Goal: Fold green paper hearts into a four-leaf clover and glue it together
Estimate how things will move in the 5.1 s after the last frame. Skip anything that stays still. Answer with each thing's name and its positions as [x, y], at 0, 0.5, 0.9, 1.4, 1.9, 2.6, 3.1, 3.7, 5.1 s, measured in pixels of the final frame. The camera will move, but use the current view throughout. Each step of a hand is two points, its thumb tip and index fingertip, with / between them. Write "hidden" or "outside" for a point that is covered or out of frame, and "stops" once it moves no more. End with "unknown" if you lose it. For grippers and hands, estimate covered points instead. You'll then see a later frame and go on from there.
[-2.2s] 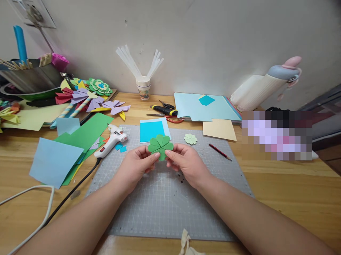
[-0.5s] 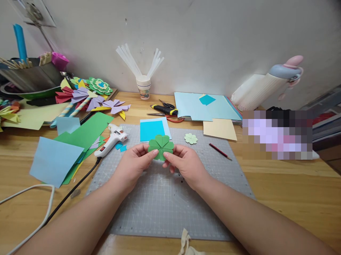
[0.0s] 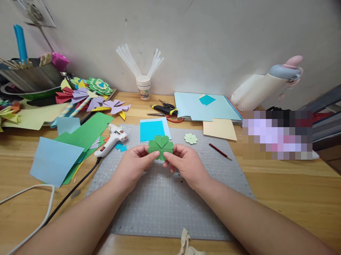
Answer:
large green paper clover: [160, 147] [160, 147] [160, 146] [161, 147] [159, 148] [164, 157] [164, 158] [164, 168] [164, 166]
left hand: [161, 152]/[155, 157] [162, 152]/[160, 150] [157, 146]/[156, 152] [157, 148]/[154, 156] [162, 153]/[161, 155] [166, 161]/[165, 163] [167, 161]/[164, 164] [165, 171]/[164, 173] [165, 169]/[164, 171]
right hand: [163, 153]/[165, 157] [163, 153]/[164, 157] [163, 153]/[165, 157] [163, 153]/[165, 157] [162, 155]/[165, 158] [171, 148]/[172, 152] [170, 147]/[171, 151] [168, 157]/[174, 160] [164, 158]/[172, 159]

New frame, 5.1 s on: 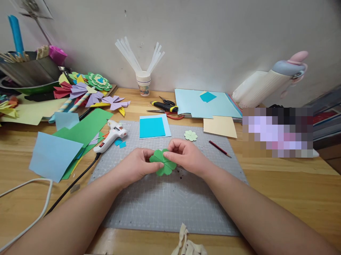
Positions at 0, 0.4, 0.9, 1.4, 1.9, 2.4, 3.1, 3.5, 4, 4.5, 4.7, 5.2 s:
large green paper clover: [163, 162] [161, 157] [161, 154] [160, 160] [164, 161] [158, 151] [157, 155] [156, 156] [159, 153] [161, 153] [161, 153] [164, 150]
left hand: [164, 165]/[163, 167] [164, 159]/[162, 161] [163, 155]/[162, 157] [156, 160]/[160, 158] [153, 159]/[164, 154] [163, 151]/[163, 151] [164, 157]/[161, 160] [163, 157]/[160, 162] [165, 157]/[162, 152] [163, 154]/[163, 155] [164, 155]/[164, 154] [161, 149]/[158, 151]
right hand: [163, 154]/[171, 155] [164, 152]/[174, 155] [164, 151]/[172, 155] [168, 142]/[168, 163] [165, 155]/[165, 160] [163, 151]/[167, 157] [165, 154]/[170, 159] [164, 154]/[169, 160] [167, 150]/[171, 156] [163, 155]/[163, 158] [163, 156]/[164, 159] [165, 152]/[161, 151]

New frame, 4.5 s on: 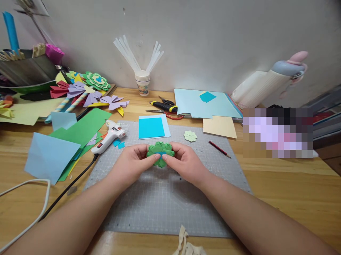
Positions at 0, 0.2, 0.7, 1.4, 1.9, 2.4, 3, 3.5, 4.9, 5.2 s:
left hand: [163, 156]/[162, 156] [163, 156]/[163, 155] [160, 150]/[157, 152] [158, 149]/[154, 153] [159, 151]/[155, 154] [160, 151]/[156, 153] [157, 149]/[153, 153] [160, 152]/[155, 155] [164, 158]/[161, 158] [163, 158]/[162, 157]
right hand: [163, 156]/[163, 159] [163, 157]/[163, 160] [164, 153]/[161, 152] [162, 155]/[159, 154] [162, 156]/[162, 158] [162, 154]/[159, 151] [163, 154]/[161, 154] [167, 150]/[166, 152] [165, 152]/[167, 159] [162, 153]/[164, 158]

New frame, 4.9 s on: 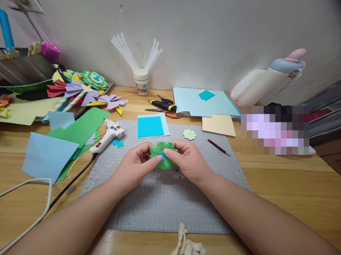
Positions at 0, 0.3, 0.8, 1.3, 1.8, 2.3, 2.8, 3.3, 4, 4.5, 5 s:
large green paper clover: [163, 155] [159, 154] [156, 154] [150, 147] [147, 144] [153, 150] [150, 150] [152, 153] [156, 151] [155, 152] [162, 168]
left hand: [163, 157]/[160, 156] [162, 157]/[161, 156] [157, 157]/[156, 157] [154, 149]/[154, 146] [150, 145]/[150, 143] [158, 150]/[160, 147] [157, 149]/[158, 150] [155, 152]/[159, 151] [158, 150]/[159, 152] [160, 152]/[159, 154] [156, 153]/[152, 144]
right hand: [164, 151]/[166, 158] [161, 152]/[163, 157] [164, 151]/[160, 149] [174, 146]/[170, 139] [172, 138]/[168, 140] [163, 148]/[166, 153] [166, 142]/[167, 147] [169, 138]/[166, 151] [162, 150]/[165, 154] [163, 148]/[163, 149] [189, 133]/[190, 127]

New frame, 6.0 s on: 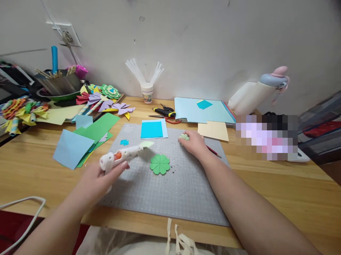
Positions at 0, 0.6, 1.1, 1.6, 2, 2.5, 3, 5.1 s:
small pale green paper clover: [184, 137] [175, 141] [165, 148] [126, 127] [169, 137] [180, 139] stops
white hot glue gun: [118, 150] [118, 163] [92, 159] [70, 168] [116, 169] [136, 168] hidden [135, 166]
small pale green paper square: hidden [151, 154] [151, 148] [121, 130] [116, 130] stops
right hand: [180, 139]/[181, 138] [169, 138]/[168, 142] [158, 150]/[157, 151] [122, 130]/[125, 131] [166, 132]/[169, 134] [177, 135]/[179, 138] stops

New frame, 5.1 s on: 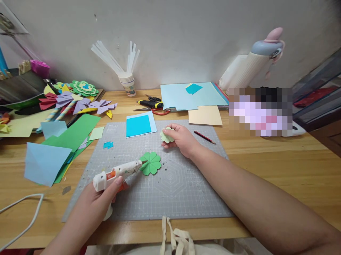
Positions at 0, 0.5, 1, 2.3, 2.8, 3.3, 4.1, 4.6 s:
small pale green paper clover: [167, 135] [167, 135] [167, 137] [152, 145] [153, 143] [155, 133] [162, 154] [161, 155]
white hot glue gun: [117, 174] [114, 166] [110, 157] [106, 139] stops
right hand: [162, 130]/[167, 133] [163, 131]/[167, 133] [161, 132]/[166, 134] [155, 146]/[153, 136] [154, 146]/[152, 136] [155, 136]/[158, 126] [163, 157]/[167, 148] [163, 156]/[166, 148]

